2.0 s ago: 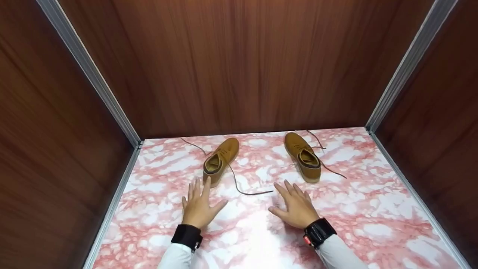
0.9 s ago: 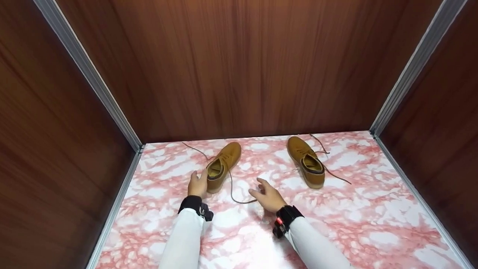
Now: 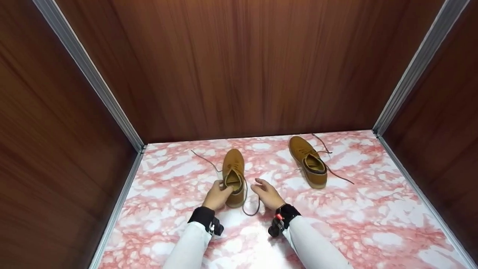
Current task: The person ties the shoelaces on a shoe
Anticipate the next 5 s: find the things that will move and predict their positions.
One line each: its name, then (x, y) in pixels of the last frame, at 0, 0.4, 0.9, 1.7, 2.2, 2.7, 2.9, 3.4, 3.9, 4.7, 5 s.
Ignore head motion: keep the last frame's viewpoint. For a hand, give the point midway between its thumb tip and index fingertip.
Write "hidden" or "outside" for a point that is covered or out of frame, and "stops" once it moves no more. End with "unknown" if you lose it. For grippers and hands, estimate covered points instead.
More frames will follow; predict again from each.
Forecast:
tan suede shoe: (234, 176) (247, 188) (252, 196) (255, 204) stops
brown shoelace: (236, 170) (248, 180) (252, 187) (256, 195) stops
left hand: (233, 181) (247, 196) (253, 207) (259, 217) (252, 211) (241, 196) (243, 197) (245, 198) (243, 198) stops
right hand: (257, 180) (260, 190) (265, 197) (270, 206) (270, 206) (270, 206) (269, 206) (273, 205) (283, 223) (286, 226) (288, 219)

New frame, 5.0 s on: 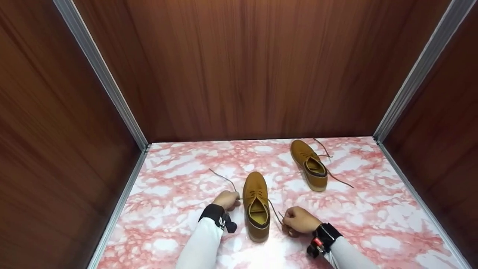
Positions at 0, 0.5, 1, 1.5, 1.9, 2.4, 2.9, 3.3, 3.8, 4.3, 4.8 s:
brown shoelace: (257, 196) (257, 196) (259, 196) (260, 197) (266, 198) (271, 199) (271, 196) (270, 197) (271, 198) (270, 192) (268, 197)
left hand: (243, 197) (239, 189) (237, 173) (240, 164) (259, 158) (273, 181) (262, 184) (266, 186) (270, 193) stops
right hand: (288, 220) (298, 200) (304, 189) (309, 179) (313, 172) (313, 175) (312, 171) (310, 166) (302, 163) (259, 144) (282, 151)

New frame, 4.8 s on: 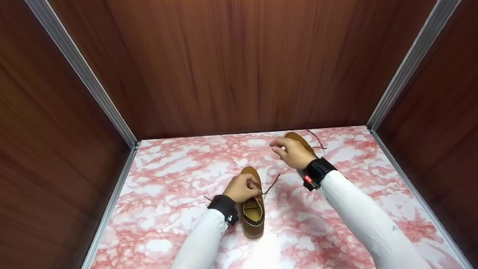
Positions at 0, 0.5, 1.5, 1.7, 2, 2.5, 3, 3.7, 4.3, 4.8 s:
left hand: (263, 186) (263, 185) (259, 182) (259, 179) (261, 180) (259, 179) (255, 179) (250, 179) stops
right hand: (274, 146) (276, 173) (277, 188) (277, 188) (277, 188) (279, 190) (282, 190) (287, 189) (289, 183) (285, 173)

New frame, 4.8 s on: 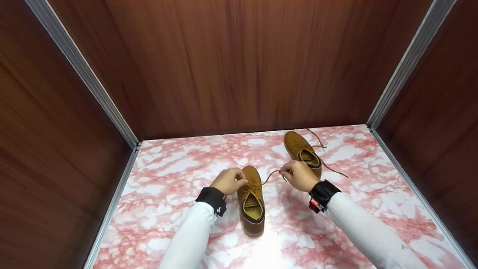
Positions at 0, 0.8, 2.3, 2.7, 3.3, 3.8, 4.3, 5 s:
brown shoelace: (257, 186) (255, 184) (247, 188) (248, 187) stops
right hand: (284, 171) (265, 172) (254, 191) (255, 183) (255, 188) (259, 191) (275, 189) (267, 179)

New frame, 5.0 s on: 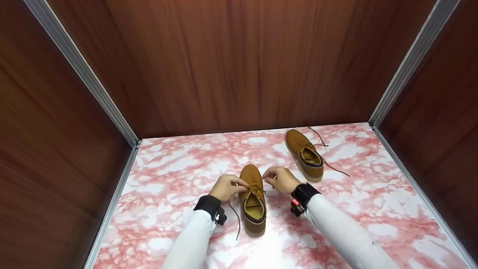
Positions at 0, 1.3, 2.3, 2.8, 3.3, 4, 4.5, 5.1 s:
left hand: (252, 185) (250, 182) (242, 186) (239, 181) (237, 183) (240, 170) (241, 168) (231, 160)
right hand: (269, 178) (282, 174) (294, 157) (292, 152) (283, 157) (279, 161) (273, 162) (271, 160)

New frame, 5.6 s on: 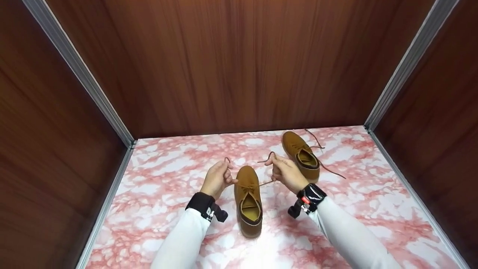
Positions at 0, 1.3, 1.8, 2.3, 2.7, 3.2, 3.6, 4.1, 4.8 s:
left hand: (233, 162) (220, 172) (219, 179) (222, 183) (221, 182) (225, 181) (229, 184) (231, 180) (236, 181)
right hand: (273, 159) (285, 162) (285, 166) (282, 168) (279, 168) (279, 167) (281, 167) (281, 164) (277, 159)

